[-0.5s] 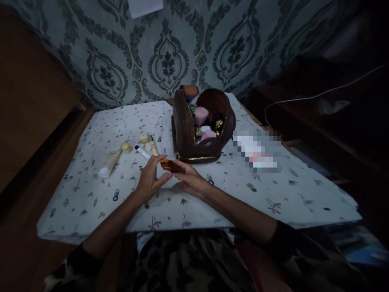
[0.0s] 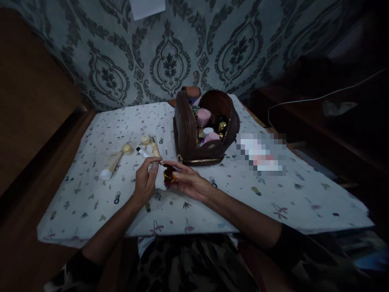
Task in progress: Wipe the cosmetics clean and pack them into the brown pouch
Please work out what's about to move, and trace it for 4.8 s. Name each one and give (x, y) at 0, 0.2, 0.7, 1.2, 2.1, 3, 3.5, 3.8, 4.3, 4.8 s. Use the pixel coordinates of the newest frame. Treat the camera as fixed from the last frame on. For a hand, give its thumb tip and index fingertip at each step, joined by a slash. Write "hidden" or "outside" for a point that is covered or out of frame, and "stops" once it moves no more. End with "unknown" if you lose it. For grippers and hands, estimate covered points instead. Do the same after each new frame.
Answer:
red jar with gold lid: (169, 176) (170, 171) (169, 173) (176, 176) (170, 182) (166, 177) (179, 173) (225, 99) (211, 116) (208, 117)
white wipe: (159, 178) (162, 180) (165, 181) (170, 188) (158, 182) (157, 187) (159, 182) (157, 180) (159, 177) (159, 181)
left hand: (155, 164)/(162, 162) (167, 175)/(171, 161) (164, 172)/(167, 165) (178, 186)/(176, 167) (161, 166)/(164, 163) (159, 168)/(166, 170) (153, 159)/(161, 170) (151, 157)/(158, 169) (155, 156)/(161, 171) (154, 162)/(158, 173)
right hand: (173, 174)/(166, 163) (176, 169)/(169, 162) (172, 171)/(167, 166) (173, 164)/(172, 166) (163, 195)/(166, 175) (171, 175)/(165, 169) (186, 184)/(175, 158) (228, 105)/(226, 83) (210, 122)/(204, 108) (208, 123)/(202, 113)

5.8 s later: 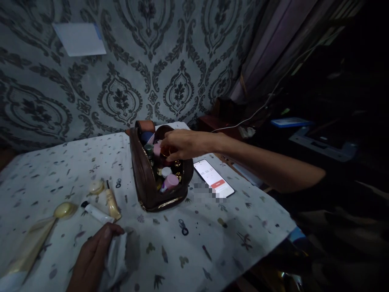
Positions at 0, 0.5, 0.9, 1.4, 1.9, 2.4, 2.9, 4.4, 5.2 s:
red jar with gold lid: (167, 151) (162, 156) (161, 161) stops
white wipe: (117, 258) (121, 259) (124, 258) (119, 252) (124, 253) (127, 265) (124, 266) (84, 214) (107, 255)
small white tube with black cap: (97, 213) (97, 213) (97, 213) (97, 213) (97, 213) (97, 213) (97, 213) (103, 217) (112, 216)
left hand: (111, 226)/(120, 235) (118, 229)/(125, 237) (121, 232)/(128, 239) (113, 227)/(119, 235) (122, 249)/(122, 227) (122, 260)/(126, 244) (120, 262)/(125, 245) (81, 225)/(98, 212) (112, 237)/(110, 214)
right hand: (166, 159)/(165, 156) (162, 164)/(158, 158) (163, 152)/(160, 156) (202, 157)/(195, 156) (204, 190)/(197, 183) (159, 183)/(162, 183) (160, 186)/(166, 173) (126, 246)/(117, 251) (112, 249)/(108, 224)

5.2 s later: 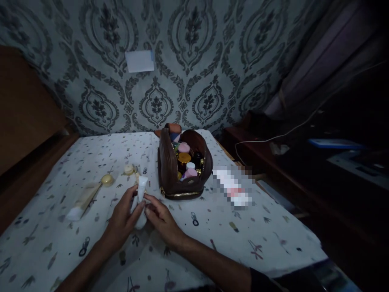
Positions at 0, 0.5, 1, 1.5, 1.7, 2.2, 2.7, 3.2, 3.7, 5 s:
white wipe: (138, 213) (130, 203) (124, 200) (116, 200) (125, 205) (117, 200) (134, 212) (134, 218) (140, 239) (145, 228)
small white tube with black cap: (142, 190) (137, 212) (135, 212) (133, 214) (137, 214) (133, 215) (141, 212) (146, 198) (145, 207) (184, 125)
left hand: (143, 201)/(142, 186) (136, 195)/(130, 189) (132, 194)/(124, 183) (119, 190)/(121, 200) (131, 196)/(128, 187) (117, 190)/(124, 195) (145, 216)/(149, 205) (141, 209)/(146, 215) (152, 231)/(160, 220) (152, 233)/(157, 222)
right hand: (142, 209)/(139, 194) (135, 229)/(135, 225) (137, 220)/(139, 216) (133, 231)/(132, 225) (136, 225)/(139, 214) (133, 233)/(135, 223) (140, 219)/(140, 218) (144, 212)/(141, 206) (142, 224)/(146, 218) (186, 131)/(184, 125)

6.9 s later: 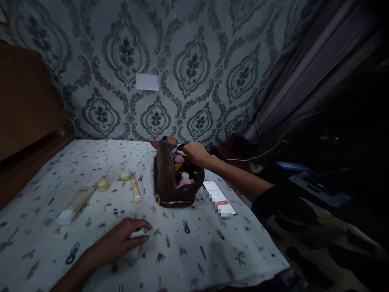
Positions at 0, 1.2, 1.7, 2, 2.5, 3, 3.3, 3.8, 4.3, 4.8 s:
white wipe: (139, 238) (119, 198) (122, 200) (124, 201) (103, 205) (119, 210) (122, 207) (128, 216) (112, 203) (117, 218)
slim beige tube with silver cap: (135, 188) (134, 189) (136, 191) (130, 210) (121, 216) (122, 202) (125, 203) (134, 206) (134, 209) (123, 209)
left hand: (147, 237)/(152, 229) (126, 192)/(124, 183) (121, 194)/(122, 188) (126, 199)/(131, 187) (109, 183)/(112, 190) (124, 196)/(132, 195) (130, 201)/(126, 213) (136, 217)/(132, 221) (118, 190)/(115, 205) (126, 198)/(125, 204)
right hand: (185, 153)/(183, 152) (137, 199)/(136, 192) (135, 199)/(133, 193) (123, 216)/(124, 210) (128, 230)/(125, 218) (127, 219)/(131, 218) (124, 219)/(129, 209) (138, 198)/(140, 193) (148, 212)/(154, 211) (126, 220)/(132, 224)

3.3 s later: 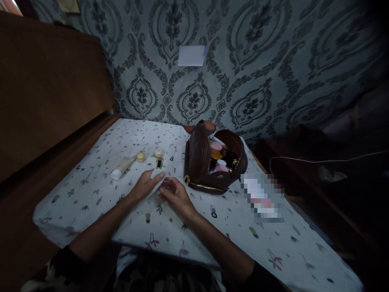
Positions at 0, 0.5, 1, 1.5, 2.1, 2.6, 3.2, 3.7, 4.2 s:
white wipe: (157, 178) (161, 186) (150, 172) (153, 184) (156, 186) (163, 187) (155, 173) (154, 180) (150, 193)
slim beige tube with silver cap: (160, 175) (168, 179) (169, 181) (159, 179) (167, 164) (235, 127) (219, 129) (173, 175) (168, 178)
left hand: (165, 173)/(160, 183) (168, 189)/(164, 191) (156, 162)/(151, 174) (162, 170)/(160, 176) (166, 174)/(163, 187) (172, 179)/(168, 190) (165, 169)/(164, 165) (163, 174)/(162, 168) (156, 183)/(156, 186)
right hand: (159, 187)/(162, 181) (173, 172)/(174, 169) (181, 186)/(186, 187) (161, 187)/(165, 193) (166, 185)/(165, 189) (237, 144)/(238, 148) (228, 147)/(228, 146) (197, 185)/(191, 178) (194, 171)/(191, 172)

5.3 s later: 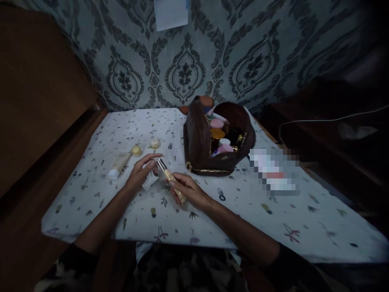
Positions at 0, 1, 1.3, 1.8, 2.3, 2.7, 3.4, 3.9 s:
slim beige tube with silver cap: (170, 179) (168, 174) (169, 176) (166, 173) (168, 173) (169, 176) (171, 180) (177, 186)
left hand: (155, 160)/(161, 156) (156, 166)/(156, 171) (152, 161)/(151, 175) (158, 169)/(159, 162) (156, 167)/(157, 161) (157, 167)/(158, 165) (156, 168)/(157, 168) (157, 169)/(158, 163)
right hand: (168, 182)/(166, 184) (170, 180)/(168, 174) (169, 182)/(169, 175) (171, 176)/(173, 178) (173, 175)/(174, 179) (173, 175)/(174, 184) (174, 175)/(174, 188) (186, 189)/(181, 191)

